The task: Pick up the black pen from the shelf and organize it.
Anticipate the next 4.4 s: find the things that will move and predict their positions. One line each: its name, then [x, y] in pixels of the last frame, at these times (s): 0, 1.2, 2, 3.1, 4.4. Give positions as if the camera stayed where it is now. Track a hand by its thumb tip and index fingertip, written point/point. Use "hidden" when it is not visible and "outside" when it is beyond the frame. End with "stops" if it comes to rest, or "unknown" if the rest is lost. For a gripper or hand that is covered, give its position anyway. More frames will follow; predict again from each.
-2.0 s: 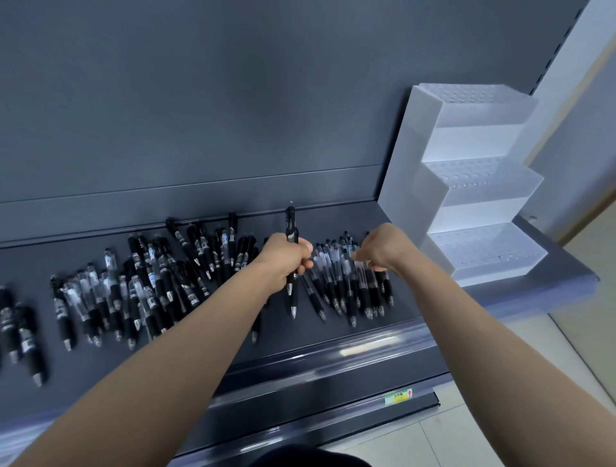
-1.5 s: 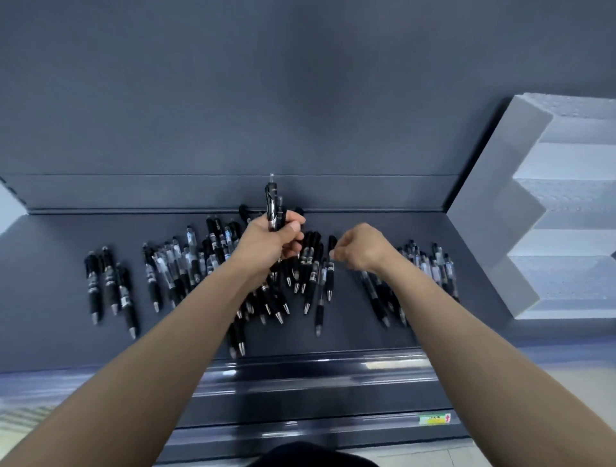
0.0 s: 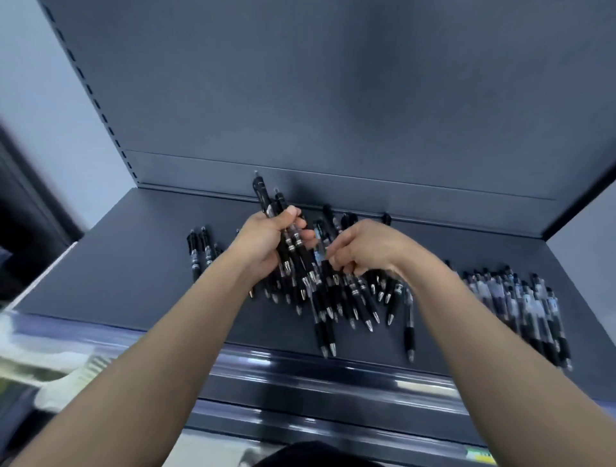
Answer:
pair of black pens: [285, 236] [174, 265] [165, 275] stops
small bunch of clear pens: [260, 270] [260, 270] [260, 270] [266, 265] [477, 303]
clear pens with black grips: hidden [274, 259] [280, 261] [315, 259] [529, 308]
left hand: [298, 210]/[302, 215] [186, 260]/[160, 256] [233, 252]/[236, 242] [275, 256]/[266, 256] [494, 306]/[479, 296]
right hand: [336, 264]/[328, 264] [249, 266]/[269, 268] [258, 266]/[270, 263] [312, 253]/[320, 255] [534, 302]/[535, 307]

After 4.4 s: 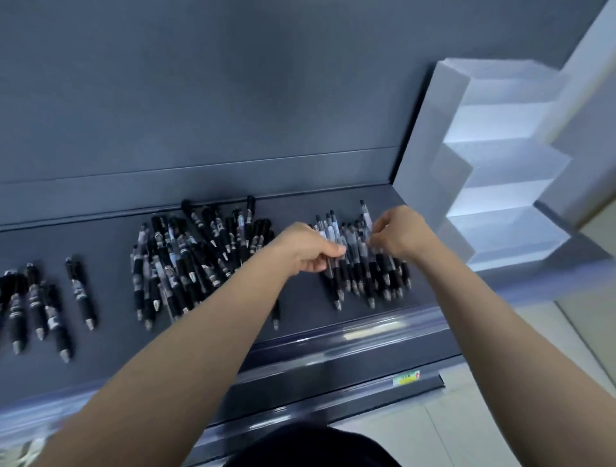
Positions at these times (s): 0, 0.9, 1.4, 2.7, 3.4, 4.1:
small bunch of clear pens: [332, 255] [347, 263] hidden hidden hidden hidden
clear pens with black grips: [375, 246] [388, 262] hidden hidden hidden hidden
bunch of black pens: hidden hidden [213, 238] [187, 238] [180, 219] [144, 222]
pair of black pens: hidden hidden hidden [223, 238] [216, 219] [173, 224]
left hand: [345, 253]/[332, 249] [338, 254]/[329, 242] [218, 238]/[211, 231] [197, 244]/[174, 229] [187, 225]/[177, 219] [164, 220]/[166, 221]
right hand: [376, 240]/[380, 243] [371, 234]/[376, 236] [255, 236]/[264, 240] [211, 245]/[225, 236] [213, 230]/[219, 232] [179, 251]/[180, 245]

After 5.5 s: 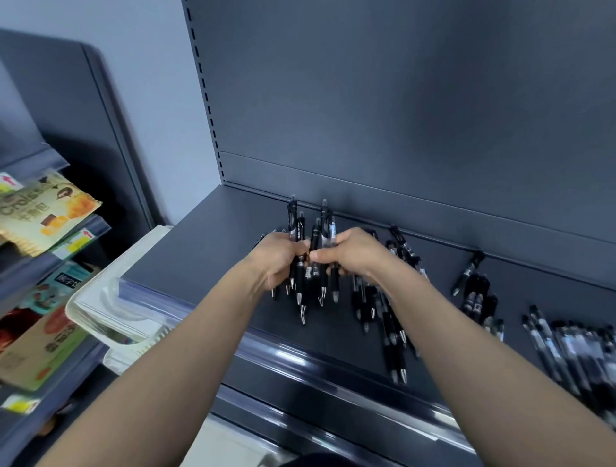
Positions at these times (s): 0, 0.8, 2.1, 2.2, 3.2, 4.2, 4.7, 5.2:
bunch of black pens: [295, 250] [273, 253] [264, 263] stops
pair of black pens: [319, 255] [310, 272] stops
clear pen with blue label: [333, 252] [323, 253] [428, 256] [428, 258] [400, 261] [543, 281] outside outside
pair of clear pens: hidden hidden [370, 291] [371, 290] [371, 275] [494, 279] [579, 363] [575, 376]
clear pen with black grip: hidden hidden hidden hidden [393, 272] [533, 280] outside [615, 393]
left hand: [309, 244]/[317, 247] [270, 256]/[262, 256] [377, 285]/[367, 277] [378, 285]/[369, 278] [377, 274]/[383, 275] [499, 277]/[510, 273] [611, 378]/[584, 362] [569, 357]/[574, 354]
right hand: [304, 256]/[321, 257] [311, 268]/[313, 265] [414, 269]/[414, 268] [415, 271]/[414, 269] [389, 261]/[386, 257] [521, 276]/[529, 282] [615, 375]/outside outside

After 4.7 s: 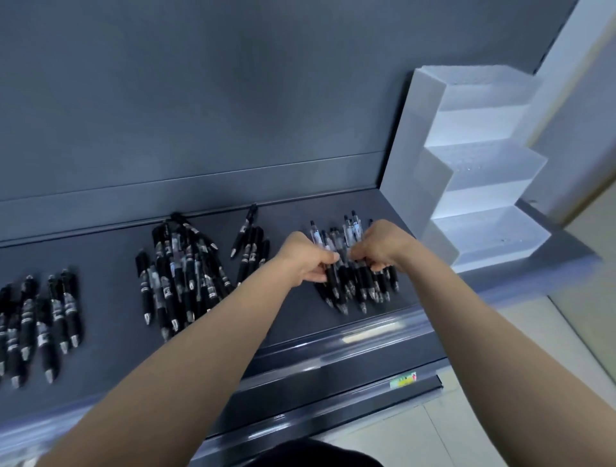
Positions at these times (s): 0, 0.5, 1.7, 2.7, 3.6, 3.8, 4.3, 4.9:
clear pen with blue label: [361, 248] [358, 268] hidden hidden hidden hidden hidden hidden
clear pen with black grip: [352, 252] [348, 269] hidden hidden hidden hidden hidden hidden
bunch of black pens: [250, 250] [250, 250] [251, 258] [258, 266] [248, 225] [208, 218] [35, 277] outside
clear pen with black grip: hidden hidden [267, 299] [291, 267] [285, 235] [243, 223] [86, 249] [6, 296]
left hand: [341, 260]/[329, 257] [317, 259]/[320, 255] [235, 240]/[231, 240] [275, 269]/[259, 260] [257, 229]/[257, 227] [224, 218]/[226, 217] [60, 271]/[60, 271] outside
right hand: [346, 255]/[359, 256] [350, 234]/[349, 236] [267, 272]/[275, 272] [288, 242]/[293, 244] [285, 205]/[284, 212] [250, 193]/[244, 196] [105, 219]/[89, 222] [8, 259]/[10, 257]

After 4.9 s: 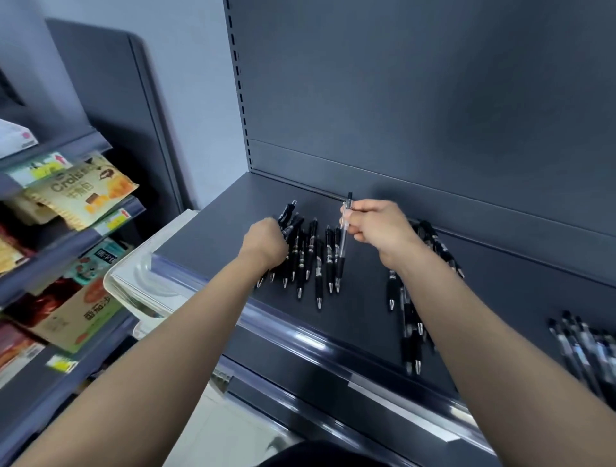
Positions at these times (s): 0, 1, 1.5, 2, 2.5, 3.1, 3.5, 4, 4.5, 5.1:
bunch of black pens: [279, 241] [299, 254] [305, 253] stops
clear pen with black grip: [344, 239] [397, 248] [486, 280] [485, 300] [484, 297] [521, 295] [563, 311] outside outside outside
pair of black pens: hidden hidden hidden [409, 284] [395, 264] [457, 231] [492, 236] [555, 266] [597, 329] [609, 350]
clear pen with black grip: hidden hidden hidden [407, 328] [394, 308] [466, 286] [520, 299] [602, 347] outside outside
clear pen with blue label: hidden hidden hidden hidden [384, 271] [444, 242] [479, 245] [541, 271] [580, 336] [584, 350]
left hand: [275, 241]/[274, 244] [309, 235]/[313, 225] [432, 290]/[403, 279] [408, 291]/[409, 285] [405, 271]/[401, 268] [470, 244]/[477, 243] [516, 249]/[518, 244] [582, 284]/[589, 277] [611, 345]/outside outside
right hand: [343, 210]/[340, 208] [395, 221]/[392, 219] [472, 247]/[478, 249] [471, 265]/[474, 264] [466, 255]/[467, 256] [494, 255]/[497, 258] [528, 294]/[525, 271] [579, 322]/[580, 312] outside outside

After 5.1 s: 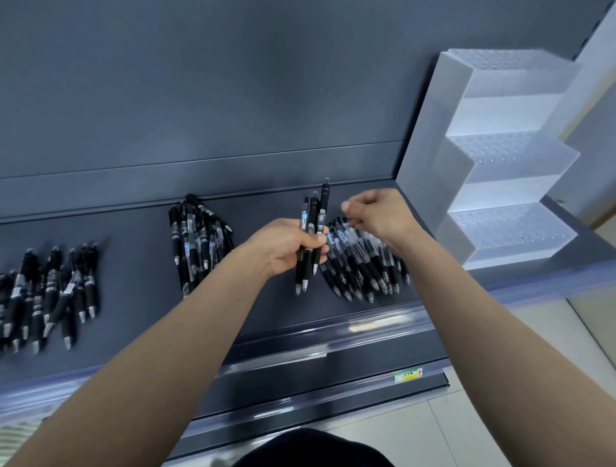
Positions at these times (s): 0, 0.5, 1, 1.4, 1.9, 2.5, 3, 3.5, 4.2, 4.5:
pair of black pens: [316, 236] [321, 233] [315, 238] [342, 221] [326, 222] [254, 227] [227, 227] [162, 229] [21, 293] [40, 299]
clear pen with blue label: [302, 246] [302, 241] [295, 241] [302, 260] [307, 266] [307, 266] [307, 266] hidden hidden hidden
clear pen with black grip: hidden hidden hidden hidden hidden hidden [177, 253] [124, 238] outside outside
left hand: [326, 244]/[330, 235] [324, 240]/[329, 235] [318, 240]/[321, 236] [302, 257]/[301, 251] [288, 254]/[295, 250] [199, 238]/[154, 231] [182, 252]/[171, 247] [126, 244]/[129, 240] outside [1, 267]/outside
right hand: [342, 204]/[344, 209] [318, 211]/[321, 214] [306, 212]/[309, 218] [336, 195]/[338, 198] [318, 198]/[322, 199] [252, 198]/[255, 200] [225, 202]/[230, 203] [162, 210]/[165, 210] [31, 268]/[45, 261] [78, 240]/[77, 241]

